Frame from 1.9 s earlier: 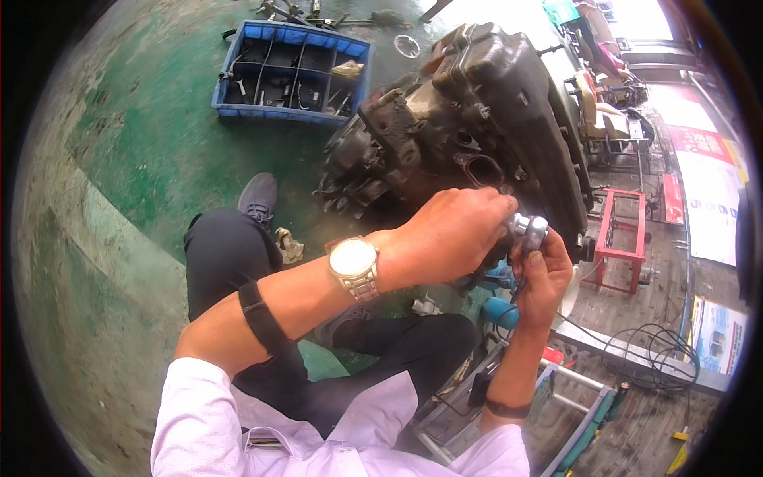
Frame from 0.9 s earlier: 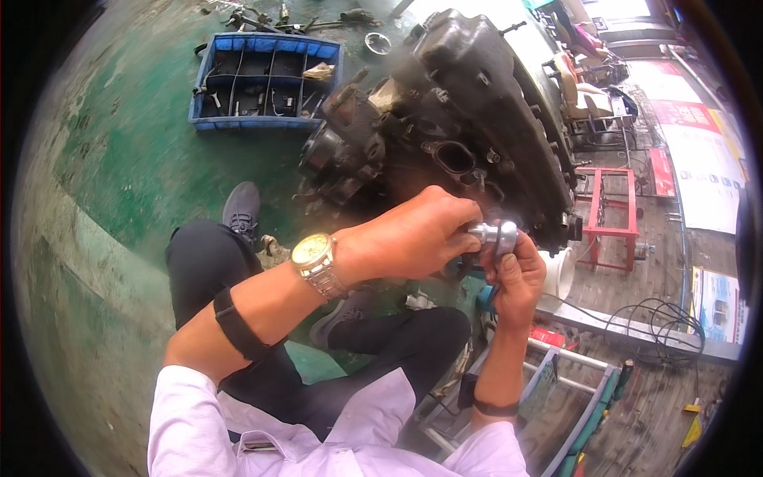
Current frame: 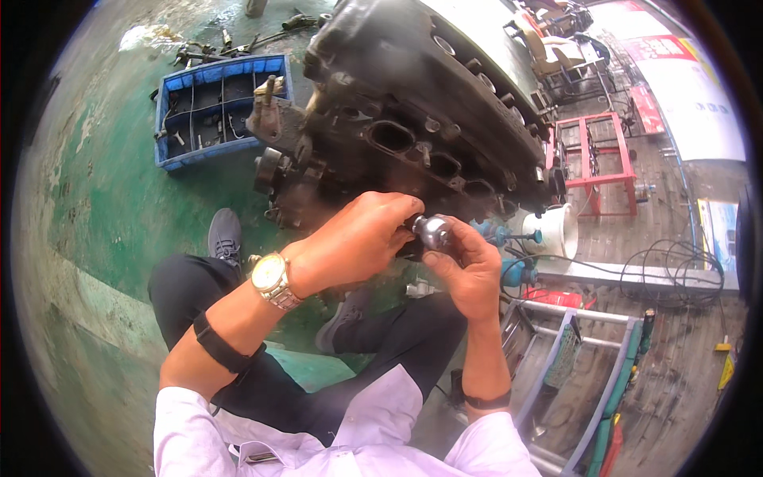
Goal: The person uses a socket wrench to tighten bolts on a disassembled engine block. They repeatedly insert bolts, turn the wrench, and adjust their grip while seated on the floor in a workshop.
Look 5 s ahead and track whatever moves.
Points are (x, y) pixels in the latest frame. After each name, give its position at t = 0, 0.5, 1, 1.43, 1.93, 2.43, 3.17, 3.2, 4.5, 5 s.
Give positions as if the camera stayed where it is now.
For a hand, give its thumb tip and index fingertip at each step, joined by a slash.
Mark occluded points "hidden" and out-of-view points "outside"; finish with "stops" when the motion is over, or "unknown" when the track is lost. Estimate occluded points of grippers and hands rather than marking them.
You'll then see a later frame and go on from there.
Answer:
chrome ratchet socket wrench: (439, 237) (390, 263) (376, 269) (382, 265) (401, 232) (403, 216) (412, 218) (412, 219) (399, 208) (385, 233)
left hand: (407, 236)/(416, 219) (370, 262)/(384, 243) (356, 270)/(371, 253) (363, 265)/(371, 253) (383, 224)/(386, 210) (382, 217)/(389, 198) (395, 219)/(398, 190) (396, 219)/(397, 190) (401, 219)/(396, 189) (395, 238)/(376, 221)
right hand: (424, 258)/(436, 218) (380, 277)/(386, 244) (370, 282)/(375, 259) (371, 277)/(379, 256) (398, 243)/(408, 228) (404, 225)/(409, 209) (403, 219)/(405, 205) (402, 219)/(403, 206) (388, 218)/(383, 211) (380, 252)/(383, 247)

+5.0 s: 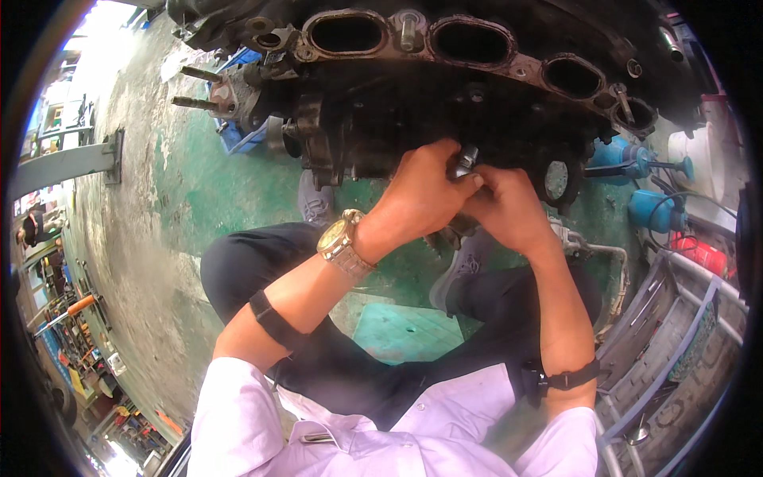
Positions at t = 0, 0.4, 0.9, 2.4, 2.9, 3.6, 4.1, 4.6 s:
chrome ratchet socket wrench: (466, 171) (463, 204) (421, 199) (443, 189) (439, 207) (427, 212) (449, 190) (452, 193)
left hand: (477, 177)/(455, 155) (465, 175)/(448, 174) (422, 169)/(424, 170) (442, 194)/(444, 177) (437, 217)/(442, 188) (434, 224)/(440, 198) (436, 226)/(434, 209) (428, 218)/(427, 206)
right hand: (462, 199)/(469, 189) (452, 223)/(459, 209) (432, 219)/(436, 207) (436, 203)/(442, 191) (417, 228)/(424, 203) (422, 244)/(426, 215) (648, 122)/(652, 97) outside

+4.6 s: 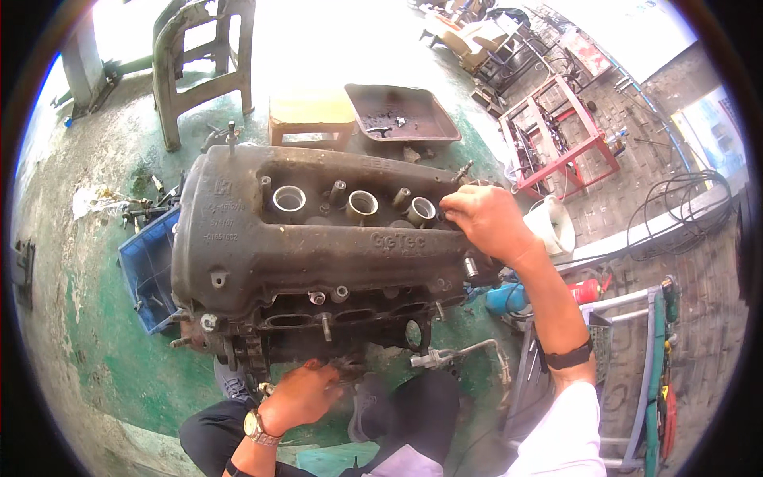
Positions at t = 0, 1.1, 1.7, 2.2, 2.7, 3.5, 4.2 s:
chrome ratchet socket wrench: (348, 373) (341, 380) (337, 377) (343, 379) (342, 379) (369, 375) (364, 371)

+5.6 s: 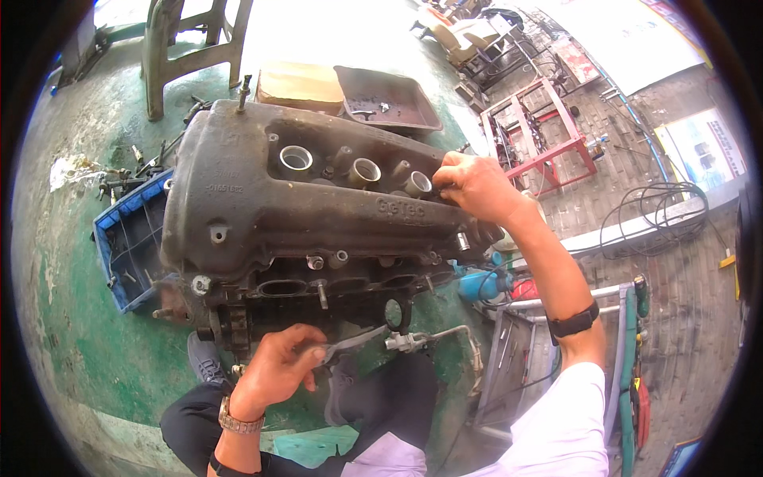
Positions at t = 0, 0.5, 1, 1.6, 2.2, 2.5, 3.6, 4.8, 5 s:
left hand: (322, 352)/(323, 346) (322, 352)/(322, 344) (322, 351)/(320, 344) (321, 349)/(321, 343) (322, 349)/(322, 343) (320, 350)/(320, 344) (322, 352)/(321, 345) (338, 348)/(337, 348) (337, 345)/(337, 346)
right hand: (444, 192)/(441, 183) (443, 192)/(441, 183) (439, 192)/(443, 184) (441, 193)/(439, 183) (441, 194)/(441, 184) (443, 192)/(442, 183) (439, 192)/(443, 185) (471, 181)/(464, 174) (470, 178)/(467, 171)

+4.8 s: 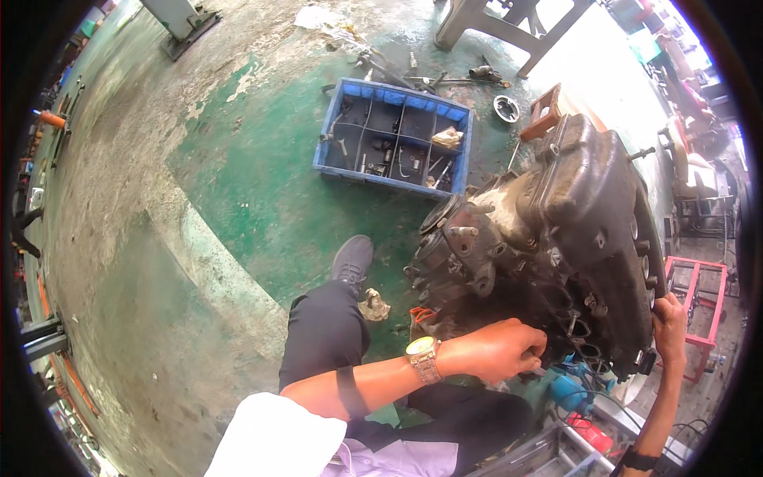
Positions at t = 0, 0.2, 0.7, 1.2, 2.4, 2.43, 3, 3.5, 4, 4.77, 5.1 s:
left hand: (534, 363)/(527, 362) (535, 361)/(528, 361) (532, 362)/(529, 354) (514, 354)/(513, 349) (511, 350)/(510, 343) stops
right hand: (658, 317)/(659, 309) (658, 315)/(660, 309) (652, 314)/(656, 307) (642, 314)/(645, 304) (641, 263)/(644, 255) (636, 259)/(639, 250) (622, 249)/(625, 239) (619, 244)/(622, 239) (652, 305)/(655, 297) (640, 308)/(644, 305) (641, 307)/(646, 308)

